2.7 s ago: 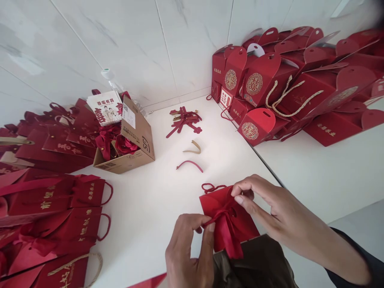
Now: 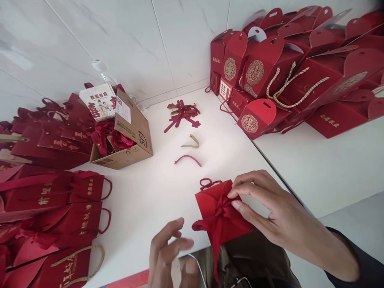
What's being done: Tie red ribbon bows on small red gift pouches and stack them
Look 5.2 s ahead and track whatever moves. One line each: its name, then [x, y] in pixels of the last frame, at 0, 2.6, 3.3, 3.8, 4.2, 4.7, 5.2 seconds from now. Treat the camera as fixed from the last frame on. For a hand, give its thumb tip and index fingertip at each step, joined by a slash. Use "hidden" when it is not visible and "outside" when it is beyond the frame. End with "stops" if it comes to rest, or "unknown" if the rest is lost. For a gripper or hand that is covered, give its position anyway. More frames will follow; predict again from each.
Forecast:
small red gift pouch: [223, 212] [176, 184] [176, 184] [176, 184] [176, 184] [179, 188] [188, 194]
red satin ribbon: [218, 211] [172, 184] [172, 184] [172, 184] [172, 184] [175, 186] [183, 194]
right hand: [237, 202]/[230, 199] [220, 192]/[220, 201] [221, 187]/[219, 191] [220, 190]/[220, 194] [204, 186]/[200, 175] [195, 183]/[192, 174] [193, 173]/[196, 176]

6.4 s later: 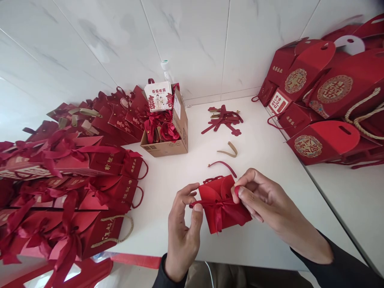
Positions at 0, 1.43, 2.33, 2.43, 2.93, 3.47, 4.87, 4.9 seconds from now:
red satin ribbon: [218, 204] [223, 197] [221, 199] [218, 201] [221, 199] stops
left hand: [195, 202]/[199, 209] [232, 233]/[200, 186] [226, 227]/[193, 184] [224, 230]/[192, 185] [135, 191]/[138, 170] [225, 229]/[190, 188] [145, 179]/[151, 173] [146, 179]/[152, 175]
right hand: [236, 185]/[237, 192] [245, 200]/[240, 197] stops

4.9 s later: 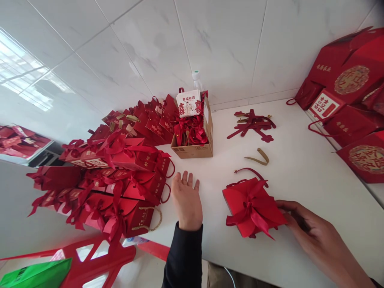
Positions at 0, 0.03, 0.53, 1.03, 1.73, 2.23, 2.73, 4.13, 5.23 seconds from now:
left hand: [176, 177]/[180, 173] [177, 177]/[181, 174] [170, 185]/[175, 182] [152, 203]/[155, 235] [174, 191]/[177, 218] [161, 180]/[169, 208] [184, 210]/[200, 232] [223, 210]/[221, 201] [228, 225]/[236, 229]
right hand: [279, 211]/[271, 209] [279, 211]/[272, 208] [279, 213]/[273, 209] [278, 213]/[272, 210] [279, 211]/[273, 209] [279, 212]/[273, 208] [278, 211]/[271, 208] [273, 192]/[263, 186] [279, 201]/[279, 210]

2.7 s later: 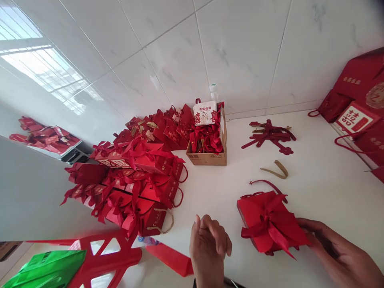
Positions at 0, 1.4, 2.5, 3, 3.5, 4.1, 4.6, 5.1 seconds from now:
red satin ribbon: [266, 220] [268, 223] [268, 225] [268, 224] [263, 224] [267, 223] [262, 227] [264, 226]
left hand: [199, 215]/[214, 239] [239, 220]/[236, 210] [244, 236]/[252, 241] [253, 240]/[245, 218] [254, 237]/[256, 222] [260, 227]/[265, 220] [243, 227]/[250, 230] [252, 228]/[255, 219]
right hand: [300, 230]/[292, 225] [294, 206]/[283, 200] [301, 218]/[302, 228] [299, 213]/[289, 200] [271, 214]/[272, 225] [278, 205]/[274, 208] [290, 227]/[289, 233] [289, 223]/[290, 233]

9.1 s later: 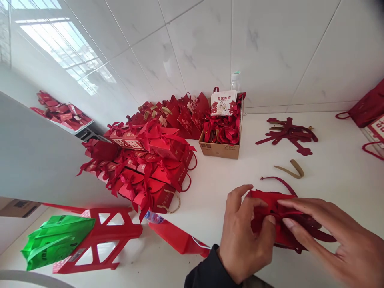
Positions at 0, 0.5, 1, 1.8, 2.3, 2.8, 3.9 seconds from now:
small red gift pouch: [277, 218] [283, 221] [285, 220] [280, 215] [282, 216] stops
red satin ribbon: [275, 212] [285, 213] [288, 212] [277, 213] [279, 215] [281, 214] [284, 211]
left hand: [267, 220]/[271, 210] [285, 224]/[285, 214] [281, 220]/[284, 214] [256, 214]/[261, 216] [253, 212]/[259, 217] [247, 209]/[247, 203] [260, 220]/[265, 213]
right hand: [287, 218]/[280, 204] [293, 217]/[289, 209] [295, 216]/[292, 212] [299, 208]/[293, 206] [291, 203]/[296, 211] [308, 206]/[301, 193] [321, 199]/[310, 187]

